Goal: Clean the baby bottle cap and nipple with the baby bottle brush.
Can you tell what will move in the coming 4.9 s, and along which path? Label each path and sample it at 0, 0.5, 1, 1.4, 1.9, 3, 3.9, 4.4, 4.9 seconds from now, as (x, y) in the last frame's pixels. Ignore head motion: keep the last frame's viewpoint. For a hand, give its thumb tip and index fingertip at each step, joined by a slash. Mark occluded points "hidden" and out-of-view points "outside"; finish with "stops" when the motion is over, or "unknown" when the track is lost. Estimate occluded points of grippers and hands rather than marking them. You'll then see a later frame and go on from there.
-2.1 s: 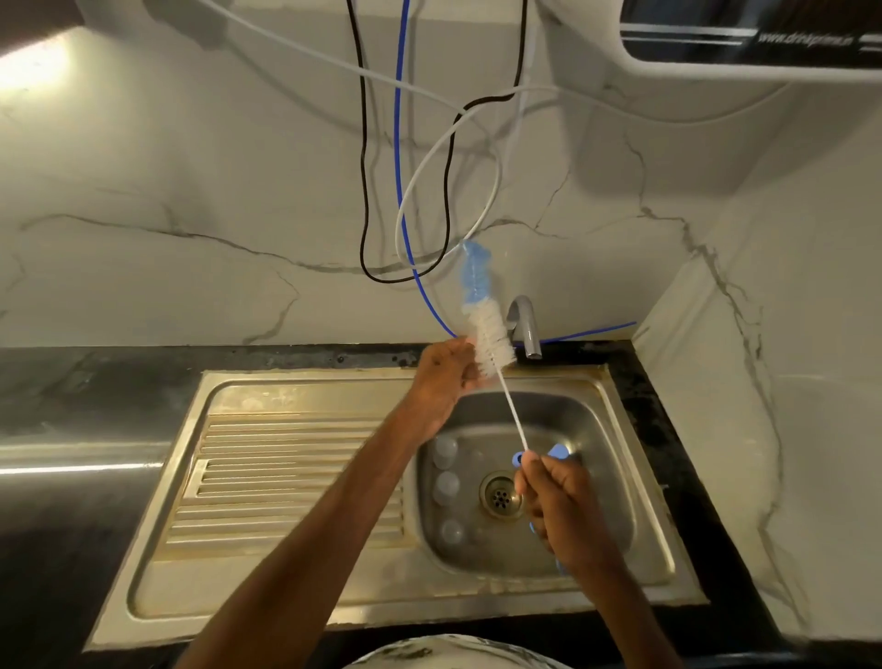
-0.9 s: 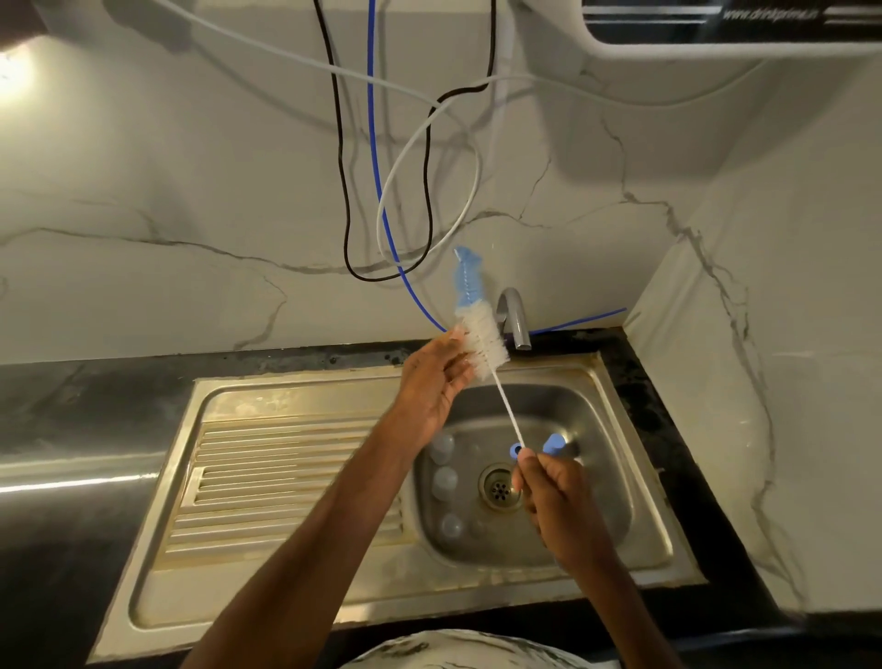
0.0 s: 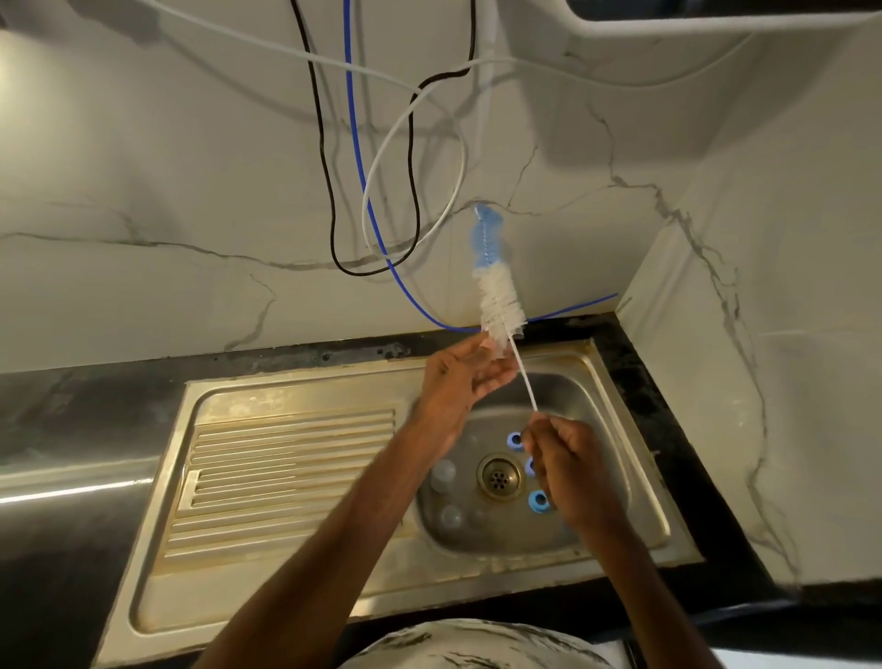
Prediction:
blue and white bottle brush: (506, 319) (494, 338) (502, 325) (511, 325) (490, 343) (494, 338) (516, 341) (550, 342) (573, 373)
clear bottle nipple: (496, 346) (473, 345) (489, 351) (498, 345) (480, 358) (479, 343) (497, 352) (521, 410) (499, 470)
left hand: (492, 348)/(503, 340) (474, 347)/(476, 341) (482, 348)/(497, 343) (494, 346)/(506, 342) (477, 356)/(488, 348) (473, 340)/(478, 336) (489, 350)/(503, 352) (522, 414)/(523, 404) (497, 479)/(495, 481)
right hand: (534, 415)/(520, 446) (528, 437)/(523, 479) (533, 425)/(526, 465) (532, 425)/(523, 464) (526, 436)/(521, 477) (524, 437)/(518, 482) (542, 441)/(544, 489) (574, 430)/(566, 465) (578, 443)/(569, 463)

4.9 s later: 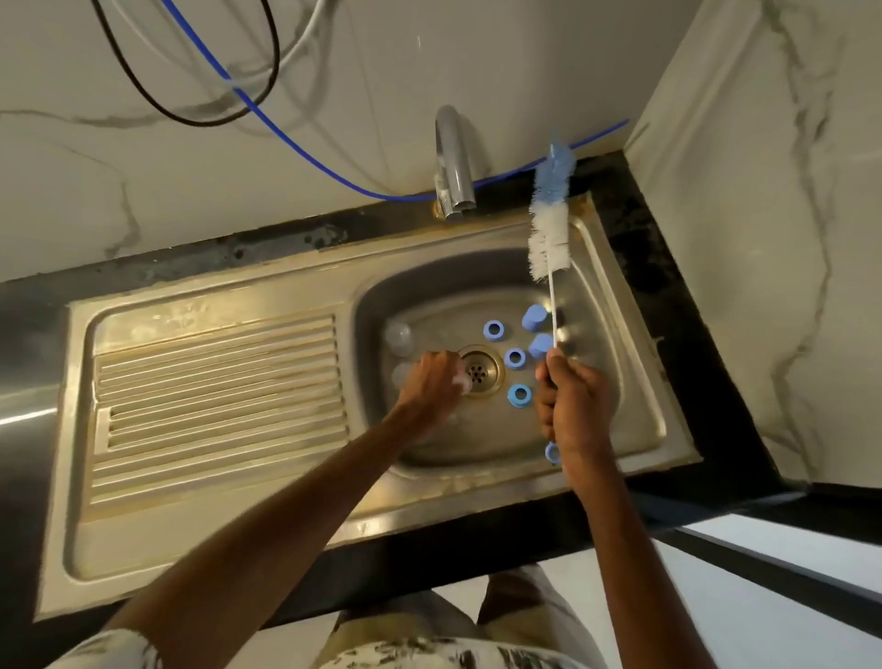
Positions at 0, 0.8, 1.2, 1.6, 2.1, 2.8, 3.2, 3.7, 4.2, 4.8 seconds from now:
blue and white bottle brush: (550, 255) (569, 282) (575, 276) (569, 278) (571, 195) (161, 264) (241, 237) (253, 243) (271, 244) (301, 215)
periwinkle blue bottle cap ring: (515, 359) (515, 359) (515, 359) (523, 355) (491, 348) (235, 300) (249, 248) (101, 56) (183, 90) (220, 95)
left hand: (460, 390)/(457, 392) (446, 375)/(454, 363) (512, 361)/(519, 338) (515, 356)/(522, 339) (502, 365)/(487, 334) (156, 286)/(235, 254) (193, 231)/(255, 225) (14, 6)/(130, 34) (145, 44)/(210, 74) (188, 58)/(254, 92)
right hand: (554, 352)/(540, 382) (568, 357)/(554, 379) (574, 352)/(559, 375) (570, 354)/(555, 376) (578, 327)/(564, 368) (314, 426)/(316, 508) (363, 404)/(362, 479) (361, 386)/(387, 472) (389, 381)/(409, 468) (420, 342)/(437, 402)

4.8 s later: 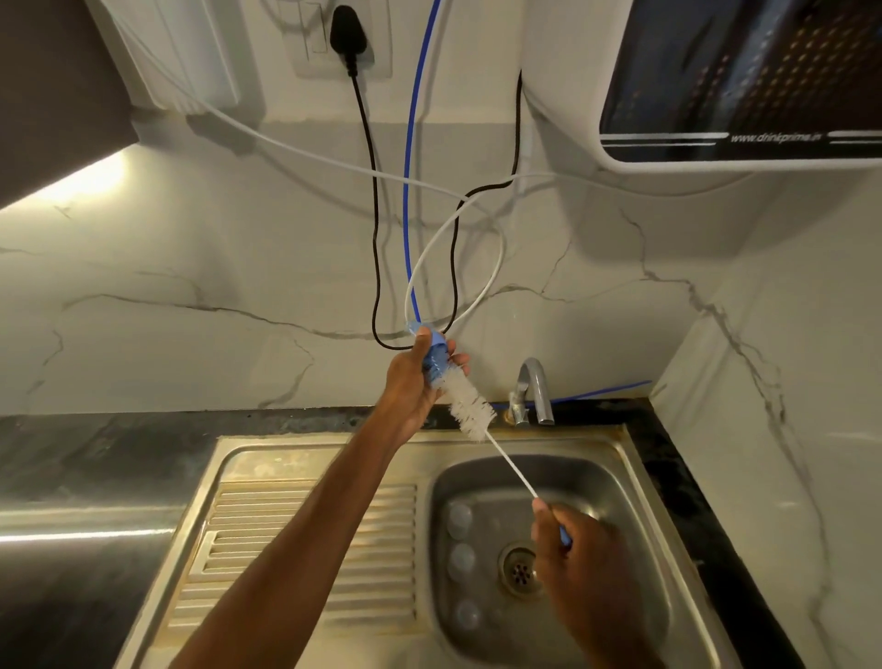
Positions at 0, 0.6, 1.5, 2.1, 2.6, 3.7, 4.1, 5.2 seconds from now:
blue and white bottle brush: (475, 417) (463, 420) (485, 429) (493, 414) (503, 401) (519, 392) (525, 389) (548, 446)
periwinkle blue bottle cap ring: (434, 348) (426, 345) (436, 348) (450, 347) (481, 353) (515, 361) (521, 370) (526, 374)
left hand: (432, 334)/(450, 348) (412, 321)/(435, 336) (427, 328)/(446, 341) (445, 332)/(467, 341) (475, 347)/(492, 352) (504, 349)/(528, 360) (506, 359)/(528, 370) (516, 348)/(533, 369)
right hand: (538, 505)/(542, 553) (521, 509)/(528, 571) (545, 521)/(549, 580) (549, 504)/(554, 535) (540, 491)/(552, 526) unknown

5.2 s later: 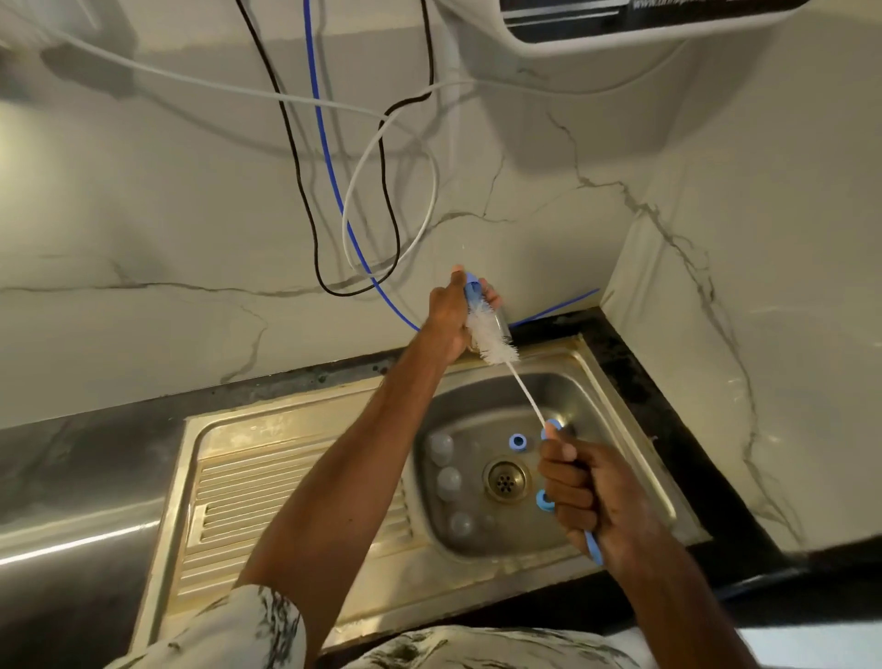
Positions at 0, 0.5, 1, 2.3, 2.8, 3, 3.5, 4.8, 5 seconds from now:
blue and white bottle brush: (500, 350) (514, 388) (529, 365) (474, 324) (464, 352) (487, 324) (469, 357) (471, 336) (464, 356)
periwinkle blue bottle cap ring: (473, 290) (462, 298) (489, 348) (473, 358) (441, 350) (486, 360) (442, 355) (458, 365) (433, 356)
left hand: (464, 271)/(483, 290) (476, 285)/(462, 301) (481, 336)/(497, 340) (457, 353)/(468, 344) (437, 345)/(444, 339) (475, 357)/(487, 349) (439, 353)/(447, 343) (456, 362)/(464, 360) (434, 352)/(444, 349)
right hand: (548, 427)/(567, 458) (565, 449)/(571, 500) (577, 451)/(563, 499) (522, 402)/(515, 441) (511, 435)/(509, 484) (523, 402)/(512, 441) (514, 435)/(508, 481) (515, 417)/(504, 461) (511, 440)/(505, 491)

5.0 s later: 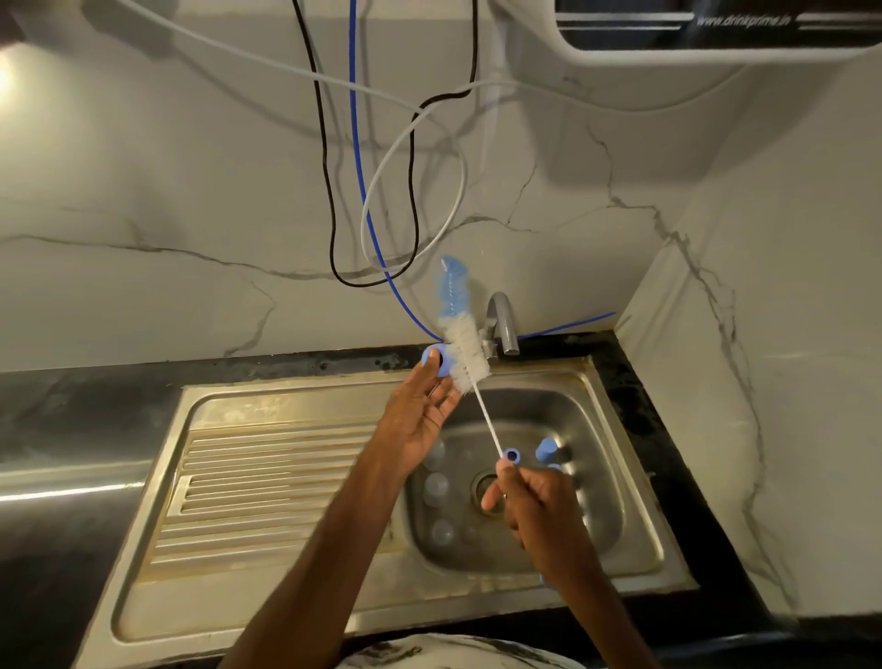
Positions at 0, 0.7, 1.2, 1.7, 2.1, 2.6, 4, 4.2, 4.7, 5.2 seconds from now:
blue and white bottle brush: (469, 366) (469, 351) (475, 368) (482, 338) (478, 367) (466, 374) (473, 365) (471, 377) (473, 370) (464, 358)
periwinkle blue bottle cap ring: (437, 360) (449, 367) (436, 359) (478, 378) (448, 371) (434, 365) (465, 401) (450, 388) (458, 391) (450, 382)
left hand: (438, 356)/(449, 354) (450, 359)/(459, 347) (434, 355)/(451, 352) (471, 372)/(485, 367) (448, 364)/(458, 362) (437, 360)/(448, 355) (471, 400)/(476, 374) (458, 389)/(460, 345) (453, 377)/(466, 369) (452, 386)/(457, 370)
right hand: (505, 458)/(492, 511) (507, 443)/(493, 489) (509, 463)/(496, 515) (517, 438)/(504, 483) (516, 465)/(505, 518) (504, 469)/(493, 520) (527, 459)/(523, 517) (525, 467)/(521, 526) (525, 460)/(524, 514) (515, 442)/(510, 498)

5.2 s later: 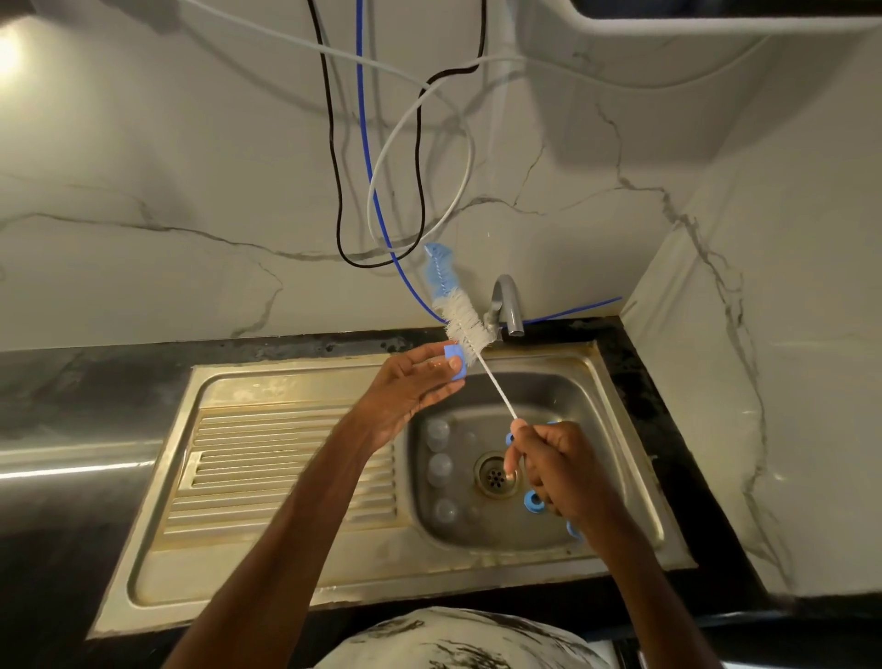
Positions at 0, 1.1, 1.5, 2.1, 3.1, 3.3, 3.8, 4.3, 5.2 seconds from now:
blue and white bottle brush: (469, 335) (471, 348) (491, 336) (511, 339) (516, 337) (533, 334) (575, 330) (610, 330) (609, 385)
periwinkle blue bottle cap ring: (455, 360) (440, 335) (469, 346) (488, 350) (508, 355) (518, 371) (534, 408) (558, 433) (537, 459)
left hand: (456, 364)/(461, 349) (432, 331)/(445, 324) (459, 347)/(473, 336) (472, 349)/(488, 345) (493, 351)/(509, 342) (508, 369)/(524, 364) (537, 408)/(540, 393) (560, 441)/(554, 440) (529, 464)/(532, 458)
right hand: (518, 418)/(512, 471) (517, 437)/(506, 490) (531, 429)/(520, 479) (541, 429)/(530, 477) (553, 433)/(542, 483) (571, 420)/(562, 467) (609, 415)/(594, 459) (630, 409)/(612, 442) (613, 441)/(599, 460)

